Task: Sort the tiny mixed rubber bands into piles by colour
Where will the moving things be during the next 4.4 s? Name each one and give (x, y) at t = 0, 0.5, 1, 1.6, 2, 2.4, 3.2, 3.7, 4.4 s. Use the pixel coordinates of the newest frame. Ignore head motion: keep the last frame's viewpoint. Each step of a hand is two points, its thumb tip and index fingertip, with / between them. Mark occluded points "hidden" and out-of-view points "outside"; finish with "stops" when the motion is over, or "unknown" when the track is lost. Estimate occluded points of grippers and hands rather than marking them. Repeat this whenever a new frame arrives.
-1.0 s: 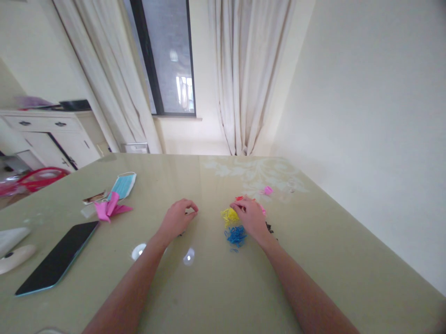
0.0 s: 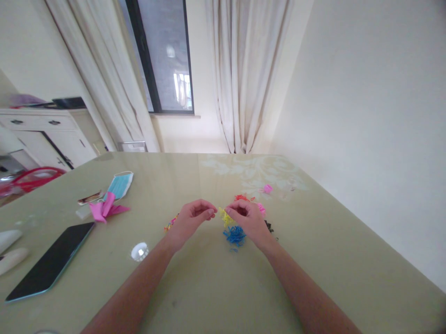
blue rubber band: (216, 212) (225, 228) hidden hidden hidden hidden hidden hidden hidden
yellow rubber band: (223, 211) (244, 206) (233, 207) hidden hidden hidden hidden hidden hidden
pink rubber band: hidden hidden hidden hidden hidden hidden (223, 220) (249, 211) (259, 205)
left hand: (216, 210)/(214, 211) (222, 228)/(224, 228) (215, 224)/(219, 225) (184, 212)/(185, 214) (187, 208)/(188, 209) (193, 207)/(193, 208) (224, 220)/(223, 219) (192, 214)/(193, 213) (205, 207)/(206, 209)
right hand: (226, 209)/(226, 212) (249, 206)/(248, 208) (234, 208)/(234, 212) (228, 210)/(226, 213) (226, 213)/(224, 215) (225, 216)/(223, 216) (225, 219)/(224, 220) (256, 206)/(257, 214) (262, 203)/(262, 207)

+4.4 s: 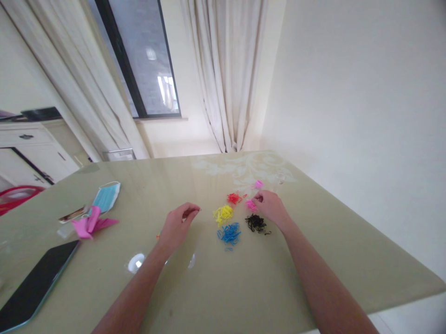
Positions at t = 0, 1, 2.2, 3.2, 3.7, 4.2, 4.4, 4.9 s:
black rubber band: (200, 210) (237, 202) (254, 216) hidden hidden hidden hidden hidden
left hand: (198, 210)/(199, 211) (179, 222)/(177, 222) (184, 209)/(188, 211) (213, 215)/(211, 215) (218, 219)/(218, 219) (216, 215)/(215, 217) stops
right hand: (255, 199)/(254, 203) (240, 201)/(241, 204) (258, 218)/(261, 221) (217, 217)/(217, 217) (218, 215)/(220, 216) (217, 220)/(220, 222) stops

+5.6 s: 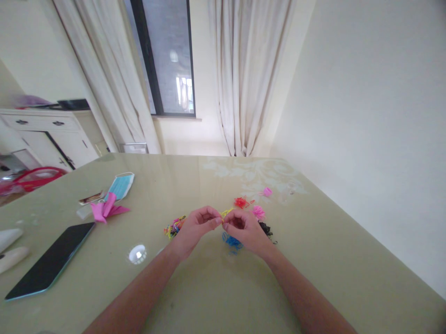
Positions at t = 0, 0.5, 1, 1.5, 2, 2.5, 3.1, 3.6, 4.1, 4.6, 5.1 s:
yellow rubber band: (222, 220) (223, 218) (234, 212) (232, 211) hidden hidden hidden hidden hidden hidden hidden
yellow rubber band: hidden hidden hidden hidden (192, 211) (192, 214) (217, 215) (237, 210) (231, 206) hidden hidden
left hand: (223, 220)/(219, 220) (221, 218)/(219, 217) (183, 218)/(181, 219) (185, 212)/(187, 214) (189, 209)/(191, 210) (190, 210)/(192, 212) (216, 215)/(215, 216) (196, 210)/(200, 213) (196, 214)/(198, 214) (215, 216)/(212, 211) (223, 221)/(221, 217)
right hand: (222, 226)/(224, 228) (225, 222)/(227, 224) (235, 212)/(236, 215) (234, 210)/(234, 213) (231, 211)/(231, 214) (232, 218)/(231, 220) (220, 215)/(218, 218) (241, 208)/(240, 213) (236, 205)/(235, 208) (229, 210)/(228, 212) (224, 216)/(223, 218)

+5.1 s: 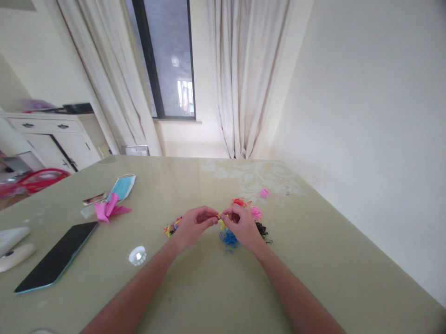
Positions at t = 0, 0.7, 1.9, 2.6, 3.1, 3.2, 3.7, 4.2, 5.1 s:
black rubber band: (220, 216) (220, 219) (220, 219) (221, 218) (236, 213) (244, 211) (258, 226) hidden hidden
orange rubber band: hidden hidden hidden hidden (190, 216) (190, 216) (192, 211) (219, 216) (244, 198)
left hand: (220, 222)/(219, 219) (220, 220)/(218, 222) (221, 220)/(219, 221) (216, 219)/(213, 216) (186, 215)/(187, 219) (185, 215)/(186, 219) (189, 212)/(190, 215) (217, 217)/(215, 217) (191, 215)/(194, 218)
right hand: (222, 217)/(221, 219) (223, 220)/(223, 222) (222, 218)/(221, 221) (225, 218)/(224, 220) (236, 211)/(235, 214) (244, 208)/(244, 211) (260, 225)/(270, 231) (224, 216)/(223, 215) (246, 197)/(244, 200)

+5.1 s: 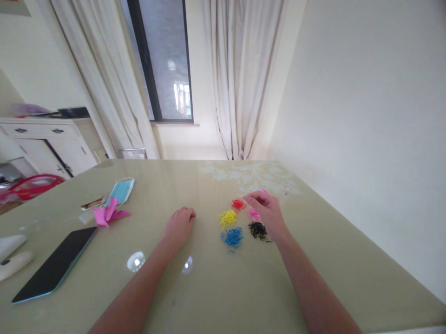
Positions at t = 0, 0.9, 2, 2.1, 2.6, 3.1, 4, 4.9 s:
yellow rubber band: hidden (210, 212) (231, 208) (230, 208) hidden hidden hidden hidden
red rubber band: hidden hidden hidden hidden (208, 209) (219, 218) (232, 207) (229, 208)
left hand: (191, 216)/(194, 219) (209, 213)/(209, 213) (196, 215)/(200, 212) (198, 215)/(200, 215) (210, 212)/(210, 210) (219, 222)/(219, 220) (193, 218)/(192, 216) (221, 220)/(220, 220)
right hand: (246, 197)/(244, 200) (221, 214)/(224, 218) (234, 207)/(233, 211) (234, 208)/(233, 212) (228, 215)/(228, 219) (220, 216)/(219, 219) (232, 207)/(231, 212) (229, 209)/(229, 211)

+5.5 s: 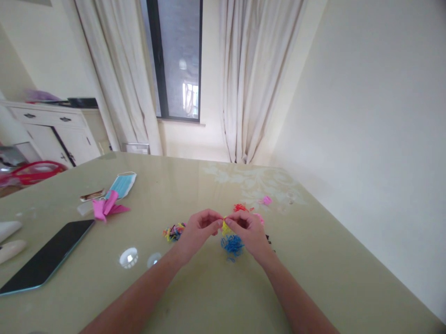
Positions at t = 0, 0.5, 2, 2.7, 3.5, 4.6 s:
red rubber band: (224, 218) (223, 221) (247, 203) hidden hidden hidden
pink rubber band: hidden hidden (213, 216) (220, 221) (255, 217) hidden
left hand: (225, 222)/(223, 223) (223, 223)/(222, 222) (216, 216)/(215, 213) (224, 221)/(220, 221) (181, 221)/(183, 226) (221, 220)/(218, 220)
right hand: (226, 221)/(225, 224) (227, 224)/(225, 225) (251, 203)/(248, 205) (222, 219)/(223, 223) (256, 213)/(255, 221) (223, 223)/(223, 226)

